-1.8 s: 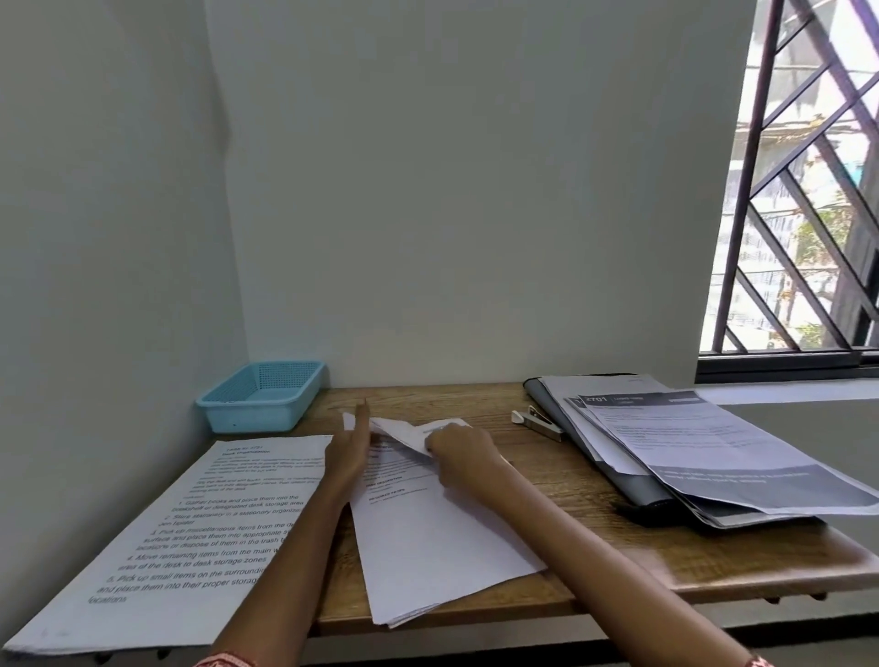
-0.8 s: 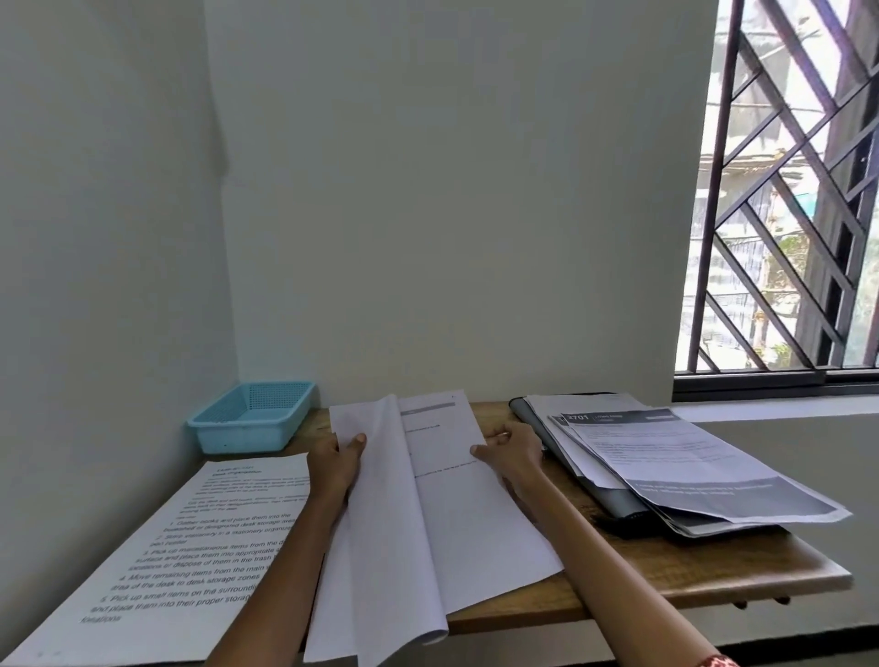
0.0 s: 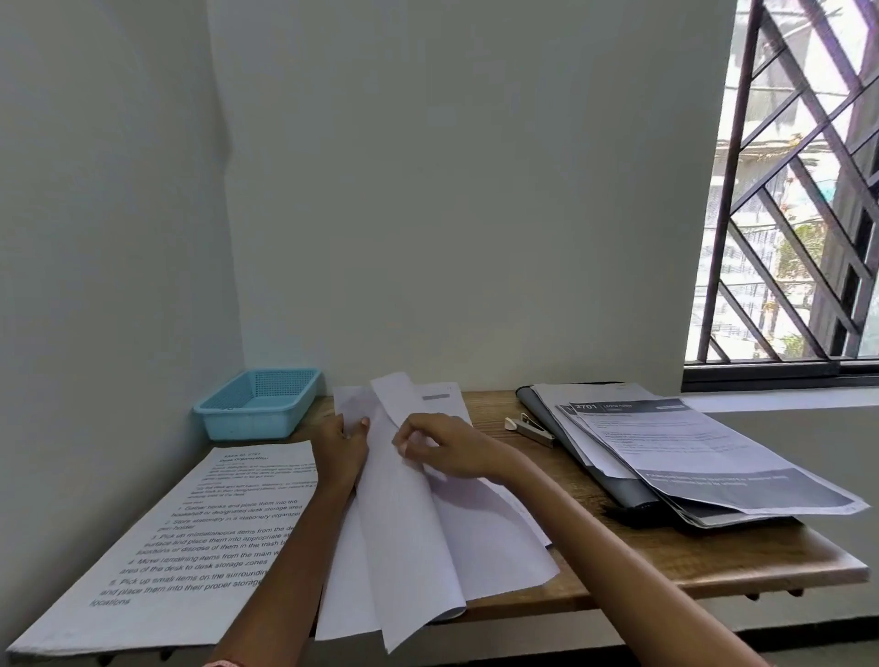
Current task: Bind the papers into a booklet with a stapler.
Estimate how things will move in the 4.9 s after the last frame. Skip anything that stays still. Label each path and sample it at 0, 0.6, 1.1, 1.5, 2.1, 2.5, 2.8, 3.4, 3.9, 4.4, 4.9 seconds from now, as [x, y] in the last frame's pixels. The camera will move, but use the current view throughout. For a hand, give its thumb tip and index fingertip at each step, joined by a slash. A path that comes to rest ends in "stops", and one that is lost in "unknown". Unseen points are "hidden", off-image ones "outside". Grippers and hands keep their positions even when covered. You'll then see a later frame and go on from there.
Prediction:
left hand: [364, 418]/[368, 419] [363, 424]/[367, 432] [364, 418]/[358, 412] [364, 419]/[359, 411] [359, 420]/[354, 410] [357, 418]/[350, 408] [358, 418]/[351, 406] [337, 397]/[349, 404] [362, 417]/[366, 419] [363, 417]/[367, 419] [357, 399]/[365, 407]
right hand: [403, 451]/[396, 440] [371, 457]/[388, 413] [424, 428]/[439, 400] [462, 432]/[481, 424] [484, 422]/[480, 422] [468, 402]/[462, 388] [457, 414]/[454, 411] [384, 486]/[371, 459] [470, 437]/[475, 439] [447, 421]/[443, 420] [378, 497]/[371, 478]

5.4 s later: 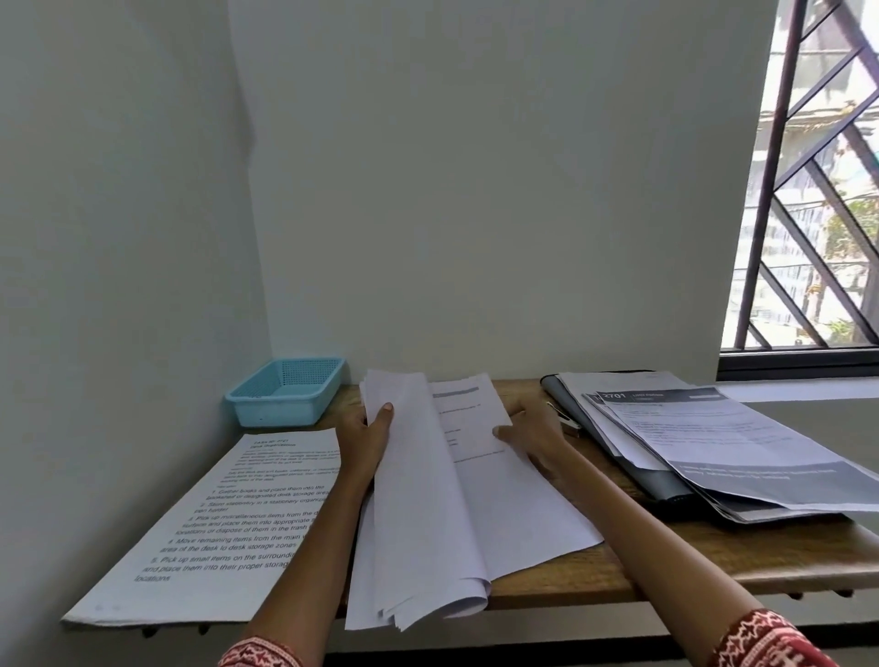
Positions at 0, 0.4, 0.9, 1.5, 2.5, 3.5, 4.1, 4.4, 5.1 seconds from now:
left hand: [388, 405]/[385, 397] [386, 405]/[385, 398] [390, 406]/[394, 412] [394, 403]/[393, 416] [387, 403]/[385, 397] [390, 406]/[390, 406] [387, 406]/[387, 403] [389, 405]/[388, 406] [382, 410]/[381, 414]
right hand: [490, 430]/[503, 426] [507, 411]/[508, 411] [397, 440]/[391, 439] [426, 428]/[435, 396] [500, 411]/[500, 410] [462, 426]/[435, 408] [491, 427]/[507, 426] [474, 378]/[455, 396] [475, 358]/[443, 389]

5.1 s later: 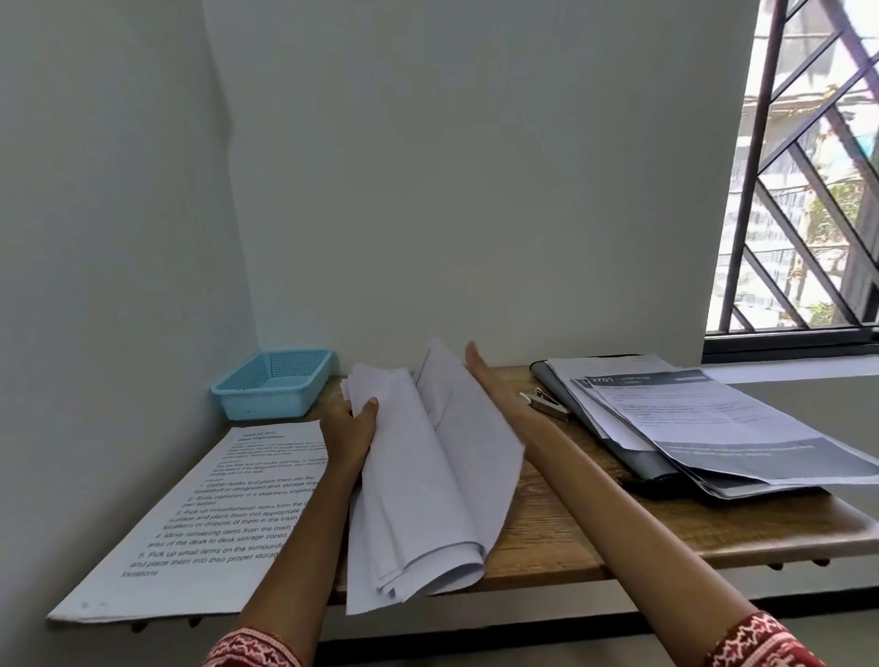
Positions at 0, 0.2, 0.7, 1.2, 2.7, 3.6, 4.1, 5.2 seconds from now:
white printed paper stack: [431, 470] [448, 478] [469, 438] [460, 351] [433, 382] [461, 371] [426, 320] [434, 344]
left hand: [372, 399]/[371, 404] [348, 382]/[362, 398] [396, 351]/[375, 322] [414, 305]/[419, 312] [360, 381]/[344, 371] [404, 410]/[391, 397] [403, 394]/[399, 389] [394, 340]/[376, 337]
right hand: [464, 345]/[432, 376] [499, 350]/[470, 399] [489, 381]/[490, 365] [493, 326]/[500, 321] [506, 372]/[504, 358] [516, 424]/[526, 408] [517, 368]/[519, 365] [469, 361]/[468, 352]

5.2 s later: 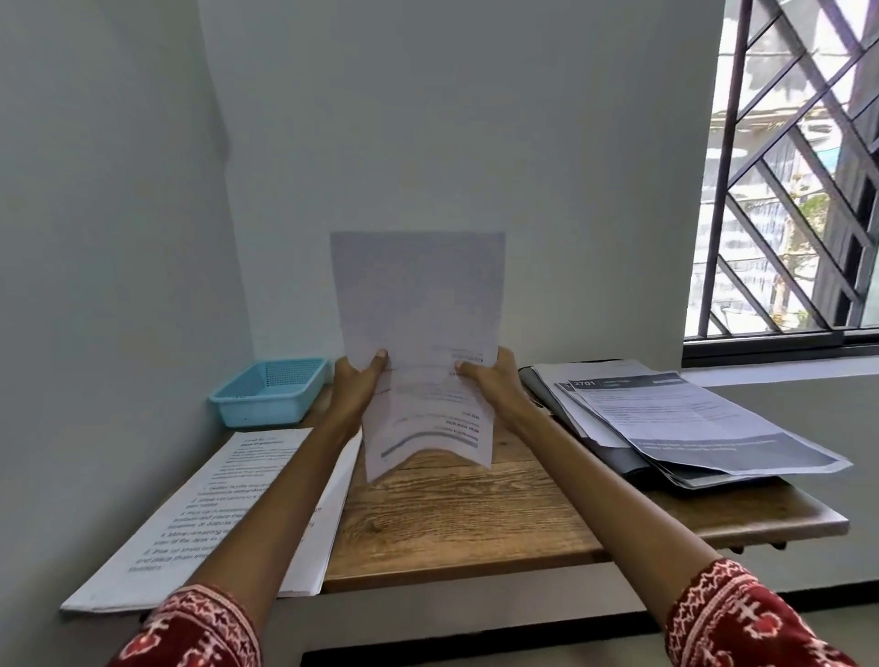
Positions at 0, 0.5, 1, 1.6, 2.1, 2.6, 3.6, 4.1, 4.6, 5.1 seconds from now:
white printed paper stack: [422, 351] [432, 354] [435, 367] [444, 346] [433, 377] [392, 353] [358, 339] [357, 334] [356, 333] [363, 363]
small metal stapler: [537, 407] [537, 407] [537, 407] hidden hidden hidden [422, 402] [411, 428] [412, 429] [421, 421]
left hand: [384, 347]/[368, 345] [396, 402]/[386, 394] [406, 391]/[415, 390] [361, 329]/[359, 330] [371, 397]/[360, 388] [369, 390]/[375, 386] [362, 384]/[358, 381] [361, 379]/[363, 375] [361, 379]/[362, 375] [409, 377]/[415, 383]
right hand: [455, 367]/[454, 358] [460, 409]/[462, 395] [428, 405]/[435, 393] [511, 361]/[513, 348] [502, 397]/[508, 381] [494, 381]/[515, 376] [414, 391]/[408, 401] [400, 410]/[392, 419] [398, 413]/[391, 421] [407, 404]/[398, 407]

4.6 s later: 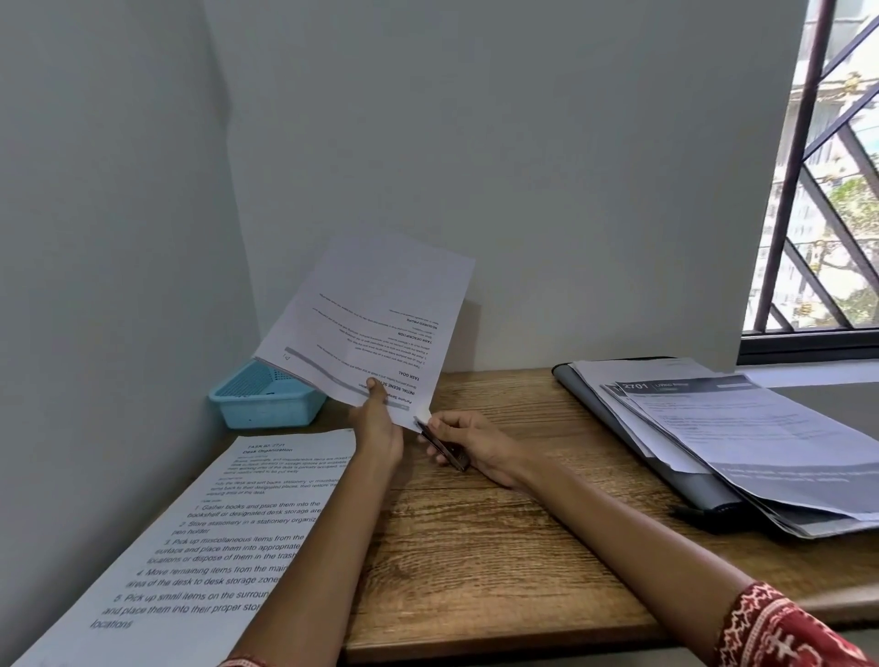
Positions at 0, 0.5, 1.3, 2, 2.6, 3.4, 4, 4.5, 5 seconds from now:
white printed paper stack: [375, 325] [382, 360] [387, 397] [386, 400] [387, 354] [404, 363] [421, 334] [302, 485] [305, 488]
small metal stapler: [441, 440] [451, 431] [457, 435] [521, 412] [523, 411] [538, 420] stops
left hand: [381, 379]/[382, 373] [438, 378]/[444, 385] [434, 385]/[452, 399] [405, 388]/[439, 401] [413, 346]/[401, 349] [306, 195]/[319, 203] [312, 394]/[300, 363] [139, 538]/[140, 517] [188, 503]/[180, 489]
right hand: [425, 421]/[417, 430] [434, 409]/[425, 413] [437, 415]/[432, 421] [517, 404]/[530, 398] [514, 403]/[513, 405] [457, 315]/[461, 311] [473, 358]/[490, 326] [334, 509]/[351, 478] [335, 480]/[358, 460]

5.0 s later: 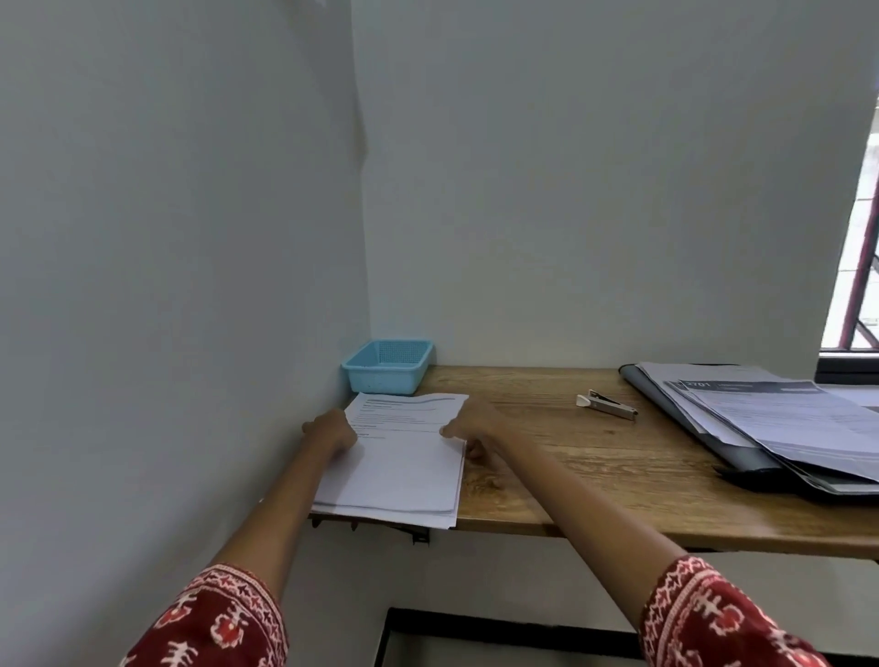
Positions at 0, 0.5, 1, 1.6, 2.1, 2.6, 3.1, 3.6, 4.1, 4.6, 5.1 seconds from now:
white printed paper stack: [398, 454] [339, 458] stops
papers with dark 2701 header: [797, 422] [797, 422] [850, 430] [812, 392] [643, 316] [611, 322] [601, 336] [543, 310] [576, 353] [575, 367] [565, 362]
left hand: [344, 430]/[335, 423] [489, 397]/[486, 394] [714, 403]/[710, 399] [731, 388]/[724, 379] [571, 316]/[570, 301] [556, 294]/[554, 297] [552, 336]/[545, 338] [507, 328]/[503, 342] [470, 357]/[463, 329] [508, 366]/[502, 366] [497, 380]/[492, 375]
right hand: [443, 426]/[458, 417] [597, 380]/[597, 373] [803, 418]/[802, 420] [821, 366]/outside [658, 321]/[658, 312] [617, 323]/[621, 313] [614, 355]/[620, 346] [606, 352]/[605, 345] [630, 374]/[639, 364] [632, 375]/[642, 367] [616, 404]/[622, 391]

